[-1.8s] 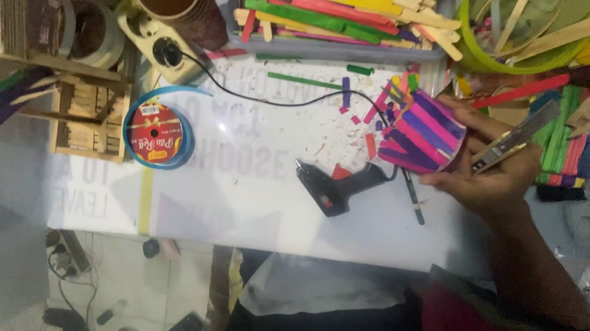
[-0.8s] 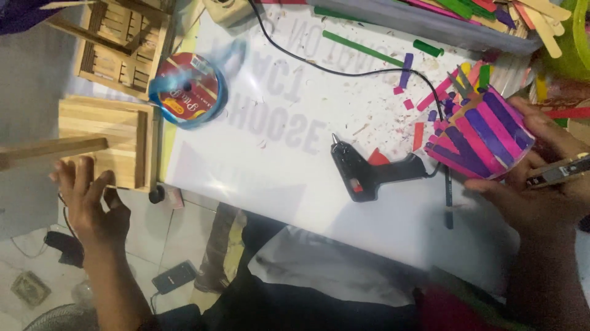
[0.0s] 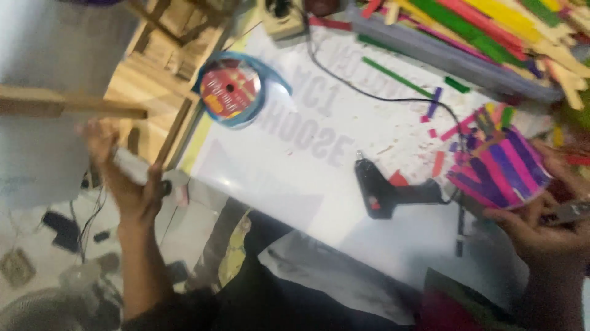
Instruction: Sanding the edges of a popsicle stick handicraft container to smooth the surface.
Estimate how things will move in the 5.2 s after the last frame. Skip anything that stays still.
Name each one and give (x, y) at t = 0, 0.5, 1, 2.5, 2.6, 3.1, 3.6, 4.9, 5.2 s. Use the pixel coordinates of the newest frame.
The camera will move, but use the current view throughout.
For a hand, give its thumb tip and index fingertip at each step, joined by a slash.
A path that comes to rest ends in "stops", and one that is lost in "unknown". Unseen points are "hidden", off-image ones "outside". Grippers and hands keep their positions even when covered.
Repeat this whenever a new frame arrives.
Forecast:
pink and purple popsicle stick container: (501, 170) (500, 171) (504, 168) (539, 148) (530, 147) (517, 130) (520, 164) (529, 156) (543, 167)
utility knife: (566, 213) outside outside outside outside outside outside outside outside
left hand: (160, 166)/(117, 133) (172, 155)/(137, 133) (148, 169)/(112, 139) (536, 185)/(548, 160) (525, 196)/(546, 166) (538, 144)/(522, 141) (526, 190)/(534, 182) (534, 201)/(529, 185) (523, 215)/(541, 200)
right hand: (485, 216)/(551, 161) (481, 210)/(551, 159) (490, 209)/(550, 156) (538, 193)/outside (542, 192)/(583, 153) outside (511, 214)/(547, 166) (493, 217)/(556, 173) (531, 219)/(583, 167)

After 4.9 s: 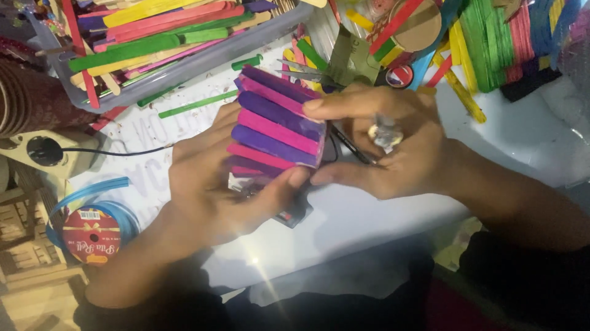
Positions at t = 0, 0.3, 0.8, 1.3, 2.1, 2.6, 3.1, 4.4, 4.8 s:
pink and purple popsicle stick container: (277, 124) (293, 126) (296, 122) (225, 83) (92, 133) (151, 118) (260, 124) (259, 135) (258, 125)
utility knife: (384, 134) (393, 97) (436, 89) (406, 47) (288, 134) (288, 134) (288, 134) (288, 134) hidden
piece of sandpaper: (352, 57) (352, 57) (352, 57) (352, 57) (336, 58) (339, 43) (316, 156) (295, 155) (301, 125)
left hand: (304, 171)/(294, 156) (319, 181)/(316, 158) (319, 175)/(323, 154) (255, 143)/(211, 61) (106, 169)/(87, 143) (215, 161)/(160, 96) (297, 183)/(278, 124) (234, 137)/(248, 160) (236, 132)/(255, 138)
right hand: (321, 185)/(321, 110) (335, 172)/(326, 92) (351, 134)/(348, 104) (404, 73)/(383, 59) (330, 87)/(306, 59) (372, 33)/(370, 26) (338, 147)/(350, 138) (300, 170)/(300, 175) (307, 146)/(314, 132)

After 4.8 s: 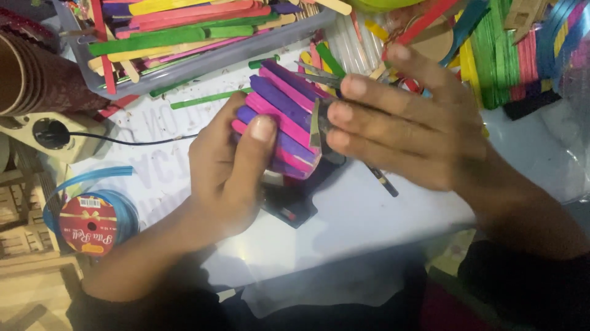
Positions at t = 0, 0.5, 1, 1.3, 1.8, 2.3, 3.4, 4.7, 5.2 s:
pink and purple popsicle stick container: (284, 120) (284, 124) (288, 119) (286, 129) (284, 143) (306, 115) (288, 143) (287, 141) (300, 154)
piece of sandpaper: (321, 124) (309, 136) (294, 153) (330, 144) (319, 143) (367, 96) (317, 121) (298, 156) (332, 126)
left hand: (264, 124)/(278, 133) (270, 126)/(281, 139) (272, 124)/(275, 148) (258, 132)/(272, 151) (261, 145)/(262, 168) (281, 165)/(299, 141) (283, 138)/(295, 156) (279, 146)/(294, 153) (305, 182)/(317, 176)
right hand: (322, 146)/(336, 131) (324, 162)/(321, 154) (307, 172)/(304, 172) (351, 123)/(370, 127) (343, 132)/(329, 149) (387, 120)/(389, 113) (319, 143)/(331, 123) (305, 168)/(317, 168) (363, 156)/(352, 140)

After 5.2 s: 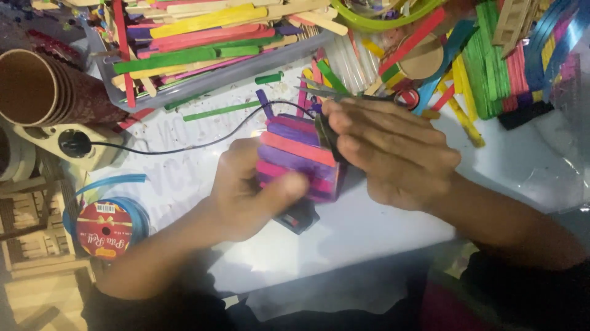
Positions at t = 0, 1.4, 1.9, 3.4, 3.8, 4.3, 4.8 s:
pink and purple popsicle stick container: (298, 158) (295, 161) (310, 176) (299, 162) (305, 158) (302, 134) (298, 145)
piece of sandpaper: (325, 133) (324, 93) (320, 139) (340, 142) (369, 112) (333, 122) (382, 54)
left hand: (300, 182)/(314, 180) (277, 162)/(294, 168) (304, 173)/(309, 195) (309, 152)/(313, 173) (307, 160)/(320, 175) (309, 165)/(324, 161) (304, 189)/(318, 182)
right hand: (355, 161)/(343, 145) (331, 109)/(332, 104) (320, 205)/(325, 152) (338, 171)/(333, 148) (381, 121)/(378, 121) (354, 156)/(345, 119) (411, 84)/(409, 56)

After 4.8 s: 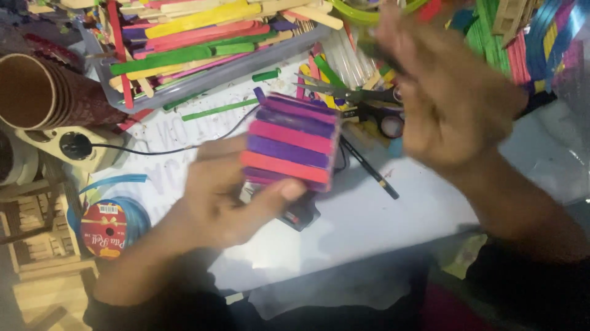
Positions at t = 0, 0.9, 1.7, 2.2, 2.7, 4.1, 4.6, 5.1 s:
pink and purple popsicle stick container: (292, 143) (283, 146) (283, 136) (277, 141) (293, 134) (287, 141) (282, 137) (282, 139)
piece of sandpaper: (376, 48) (304, 157) (305, 165) (313, 151) (322, 114) (304, 148) (295, 159) (302, 153)
left hand: (300, 187)/(314, 180) (279, 146)/(283, 172) (273, 125)/(284, 157) (265, 134)/(280, 161) (295, 152)/(310, 144) (283, 145)/(295, 166) (280, 144)/(294, 157) (276, 148)/(291, 158)
right hand: (407, 78)/(403, 49) (321, 161)/(309, 154) (304, 170)/(305, 167) (323, 184)/(327, 151) (349, 126)/(334, 111) (314, 155)/(314, 155) (298, 161)/(307, 173) (294, 172)/(314, 165)

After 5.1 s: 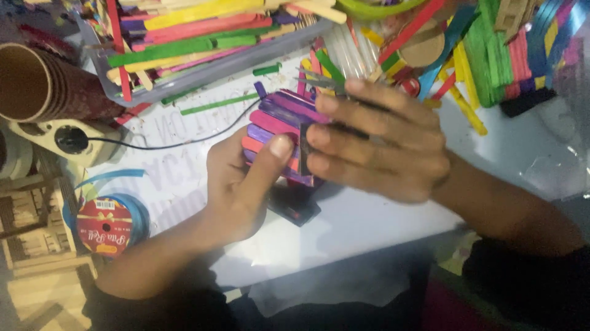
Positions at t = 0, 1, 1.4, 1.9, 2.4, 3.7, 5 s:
pink and purple popsicle stick container: (286, 134) (294, 139) (290, 132) (308, 139) (291, 140) (297, 132) (283, 139)
piece of sandpaper: (305, 149) (321, 107) (302, 163) (337, 125) (309, 140) (334, 104) (287, 177)
left hand: (281, 143)/(294, 154) (289, 156)/(300, 155) (288, 160)/(293, 171) (324, 192)/(326, 157) (283, 138)/(296, 149) (295, 150)/(315, 137) (283, 129)/(290, 150)
right hand: (297, 169)/(319, 160) (334, 132)/(333, 106) (296, 184)/(318, 170) (325, 145)/(362, 131) (303, 165)/(327, 144) (358, 129)/(352, 109) (293, 174)/(288, 191)

